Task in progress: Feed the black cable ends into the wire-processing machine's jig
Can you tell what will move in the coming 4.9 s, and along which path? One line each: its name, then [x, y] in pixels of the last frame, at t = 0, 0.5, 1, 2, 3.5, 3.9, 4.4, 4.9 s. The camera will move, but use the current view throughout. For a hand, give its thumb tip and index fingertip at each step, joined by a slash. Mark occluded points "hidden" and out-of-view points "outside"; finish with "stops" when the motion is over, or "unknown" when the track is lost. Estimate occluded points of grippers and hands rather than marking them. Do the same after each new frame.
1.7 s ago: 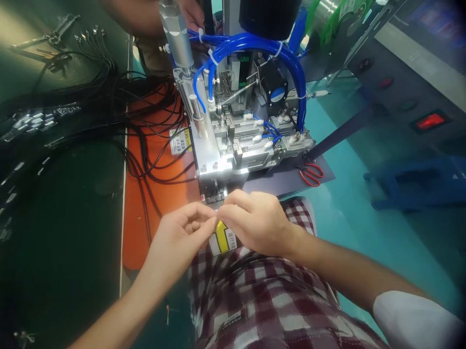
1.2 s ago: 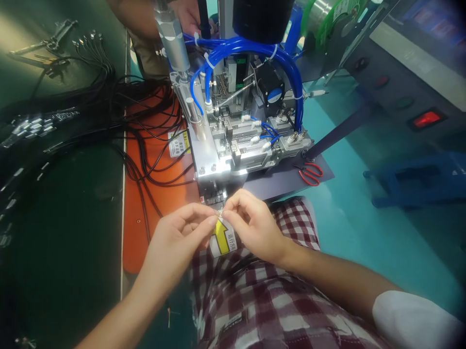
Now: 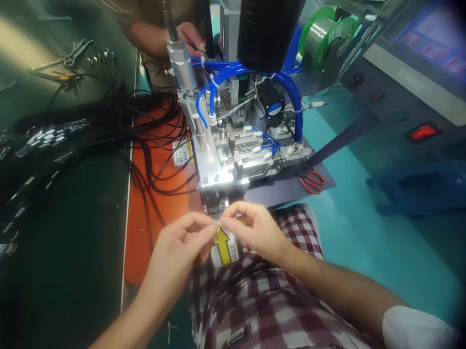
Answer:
left hand: [217, 223]/[214, 232] [217, 221]/[213, 230] [221, 227]/[217, 235] [214, 210]/[225, 206] stops
right hand: [218, 226]/[224, 228] [218, 223]/[225, 227] [223, 225]/[230, 234] [231, 199]/[236, 207] [230, 199]/[234, 205] [230, 199]/[234, 205] [230, 201]/[235, 208] [231, 204]/[235, 206]

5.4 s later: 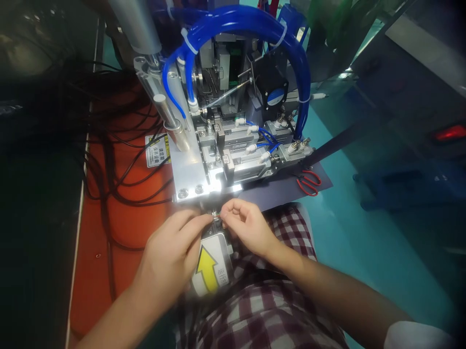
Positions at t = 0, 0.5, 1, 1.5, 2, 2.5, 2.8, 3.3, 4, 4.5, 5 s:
right hand: [219, 214]/[224, 219] [218, 216]/[224, 220] [218, 215]/[225, 220] [223, 215]/[225, 215] [223, 215]/[223, 217] [223, 221]/[223, 228] [223, 215]/[225, 219] [219, 213]/[221, 219] [217, 211]/[222, 218] [218, 210]/[222, 217] [219, 223]/[223, 228]

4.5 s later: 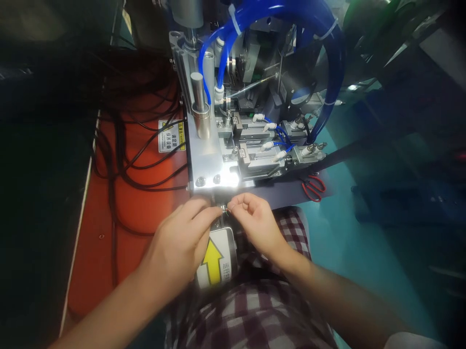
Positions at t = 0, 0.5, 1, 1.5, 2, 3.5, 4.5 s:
black cable with stripped wire ends: [122, 226] [126, 227] [126, 225] [125, 226] [123, 226] [125, 192] [120, 230]
right hand: [228, 203]/[231, 211] [228, 217]/[231, 222] [231, 209]/[233, 214] [230, 205]/[226, 207] [230, 205]/[229, 213] [227, 202]/[229, 214] [229, 201]/[233, 216]

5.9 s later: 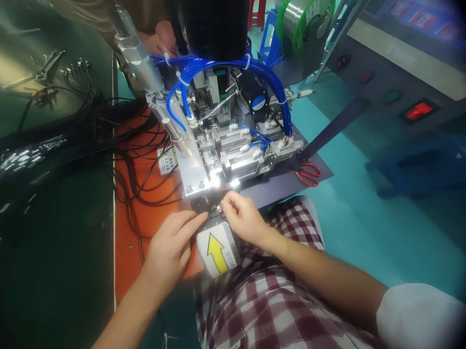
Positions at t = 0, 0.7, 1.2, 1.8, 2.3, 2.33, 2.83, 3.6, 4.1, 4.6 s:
black cable with stripped wire ends: [138, 231] [142, 233] [143, 229] [136, 227] [123, 225] [123, 224] [124, 239] [131, 197] hidden hidden
left hand: [186, 229]/[208, 217] [185, 229]/[197, 222] [184, 229]/[197, 221] [181, 230]/[190, 221] [169, 231]/[178, 230] [170, 232]/[179, 229] [182, 245]/[174, 231] [158, 227]/[169, 204] [130, 293]/[161, 281] unknown
right hand: [222, 204]/[229, 213] [223, 207]/[228, 214] [225, 209]/[227, 213] [221, 202]/[227, 212] [254, 216]/[253, 228] [255, 219]/[254, 231] [265, 255]/[265, 256] [260, 239]/[263, 249] [255, 275]/[266, 282] [262, 250]/[271, 260]

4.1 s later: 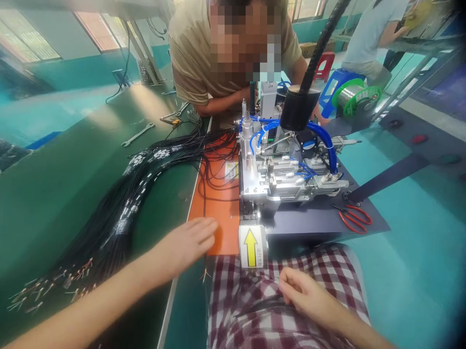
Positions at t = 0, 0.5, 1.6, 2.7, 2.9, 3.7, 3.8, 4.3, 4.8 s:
black cable with stripped wire ends: [205, 204] [205, 204] [214, 191] [216, 194] stops
right hand: [277, 282]/[285, 295] [290, 252]/[296, 266] [262, 219]/[265, 225] [262, 218]/[263, 222] [261, 218]/[264, 222] [259, 217]/[262, 223] [257, 219]/[260, 224] [253, 221]/[255, 226] [255, 216]/[260, 222]

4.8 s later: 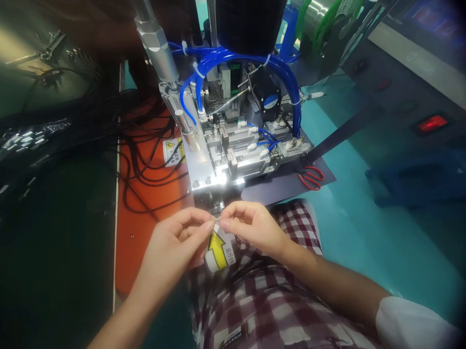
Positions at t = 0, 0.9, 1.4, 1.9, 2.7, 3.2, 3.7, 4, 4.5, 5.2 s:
right hand: [212, 226]/[222, 225] [216, 217]/[223, 221] [211, 222]/[218, 221] [212, 221]/[217, 222] [214, 218]/[220, 221] [212, 220]/[218, 221] [213, 221]/[217, 221] [210, 220]/[218, 222] [216, 213]/[218, 219] [221, 210]/[226, 216]

